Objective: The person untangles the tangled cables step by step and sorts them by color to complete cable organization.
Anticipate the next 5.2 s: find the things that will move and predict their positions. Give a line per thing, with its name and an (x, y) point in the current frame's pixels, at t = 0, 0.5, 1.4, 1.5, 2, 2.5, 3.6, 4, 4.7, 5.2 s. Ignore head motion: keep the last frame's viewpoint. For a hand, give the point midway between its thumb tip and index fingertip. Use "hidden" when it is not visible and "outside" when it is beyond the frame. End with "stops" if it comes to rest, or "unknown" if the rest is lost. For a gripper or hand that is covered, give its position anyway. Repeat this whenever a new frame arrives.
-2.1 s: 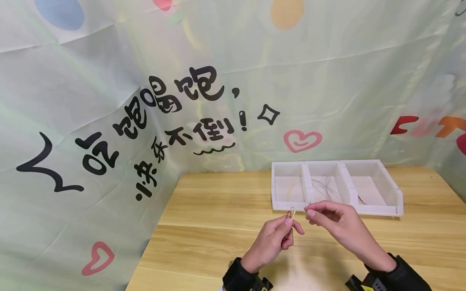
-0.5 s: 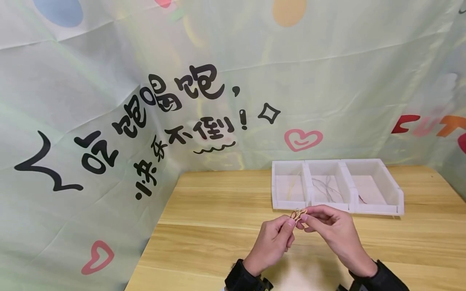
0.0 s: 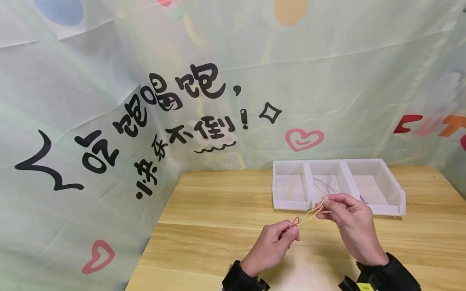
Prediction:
yellow cable: (312, 213) (316, 202) (291, 185) stops
gray cable: hidden hidden hidden hidden (282, 211) (289, 212) (296, 216) (303, 214) (345, 196) (339, 177)
yellow cable: hidden (283, 218) (280, 217) (281, 217) (283, 214) (287, 215) (293, 221) (296, 222) (293, 212) (291, 211)
red cable: (296, 221) (280, 219) (276, 217) (278, 217) (279, 215) (284, 217) (289, 220) (291, 222) (282, 218) (281, 218)
left hand: (303, 236) (288, 232) (285, 230) (286, 230) (289, 228) (293, 229) (294, 232) (291, 233) (284, 230) (282, 230)
right hand: (330, 201) (335, 188) (307, 191) (308, 192) (304, 201) (297, 212) (303, 215) (320, 211) (357, 191) (357, 178)

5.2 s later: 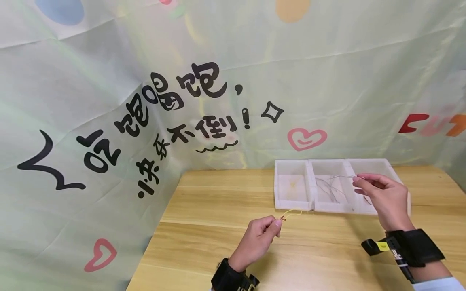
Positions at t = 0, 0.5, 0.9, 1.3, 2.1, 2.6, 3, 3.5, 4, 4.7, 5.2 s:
gray cable: (342, 178) (328, 186) (328, 186) (328, 186) (328, 186) hidden hidden hidden hidden hidden hidden
yellow cable: (293, 212) (291, 212) (293, 212) (294, 212) (305, 216) (325, 204) (316, 203) (303, 181) (294, 187) stops
red cable: (282, 219) (282, 218) (284, 218) (285, 219) (298, 221) (299, 228) (296, 227) (293, 225) (290, 223) stops
left hand: (284, 231) (284, 230) (286, 231) (288, 230) (301, 234) (300, 239) (297, 238) (295, 238) (292, 235) (297, 236) (298, 233)
right hand: (360, 179) (348, 186) (342, 187) (324, 195) (306, 211) (337, 197) (329, 193) (303, 167) (307, 161) (308, 167) (301, 176)

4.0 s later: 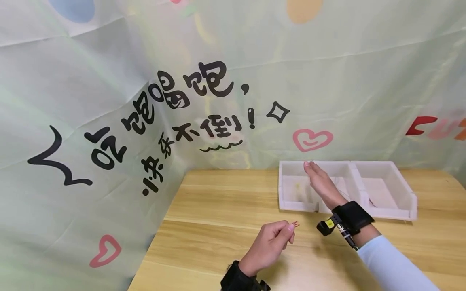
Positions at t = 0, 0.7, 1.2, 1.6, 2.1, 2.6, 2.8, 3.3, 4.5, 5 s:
red cable: (296, 224) (301, 225) (298, 223) (293, 219) (293, 214) (292, 215) (294, 214) (309, 214) (368, 216) (385, 195)
red cable: hidden hidden hidden hidden hidden hidden hidden (296, 211) (295, 221) (290, 220)
left hand: (297, 236) (303, 236) (303, 234) (301, 229) (300, 225) (302, 224) (301, 224) (302, 225) (300, 236) (296, 234)
right hand: (313, 162) (313, 168) (307, 177) (302, 190) (297, 210) (297, 216) (299, 216) (310, 212) (356, 186) (381, 176)

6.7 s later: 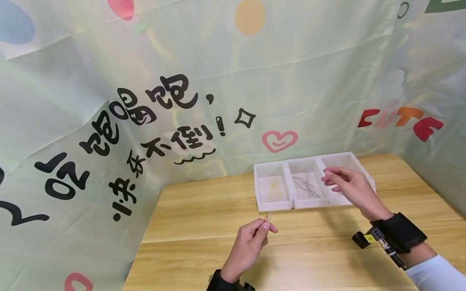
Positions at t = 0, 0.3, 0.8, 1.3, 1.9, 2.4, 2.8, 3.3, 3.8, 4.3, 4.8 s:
gray cable: hidden hidden (277, 212) (285, 213) (292, 217) (298, 209) (309, 186) (306, 179) (306, 184) stops
red cable: (266, 218) (267, 218) (273, 217) (280, 216) (285, 220) (283, 221) (280, 220) (276, 221) (277, 220) (279, 218) (280, 216)
left hand: (277, 230) (279, 229) (285, 227) (293, 227) (296, 228) (295, 230) (290, 231) (287, 231) (288, 231) (290, 228) (296, 228)
right hand: (331, 172) (322, 179) (308, 192) (294, 209) (295, 209) (307, 200) (316, 186) (322, 174) (319, 189) (307, 196) (283, 216)

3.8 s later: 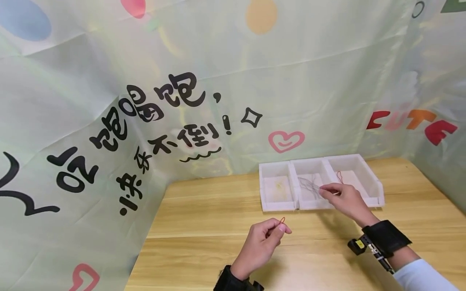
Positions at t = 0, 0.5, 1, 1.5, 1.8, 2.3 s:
red cable: (282, 220) (284, 218) (285, 217) (295, 217) (298, 215) (338, 178)
left hand: (293, 231) (295, 229) (300, 228) (300, 224) (292, 216) (288, 209)
right hand: (325, 190) (313, 197) (288, 217) (297, 213) (311, 206) (351, 181)

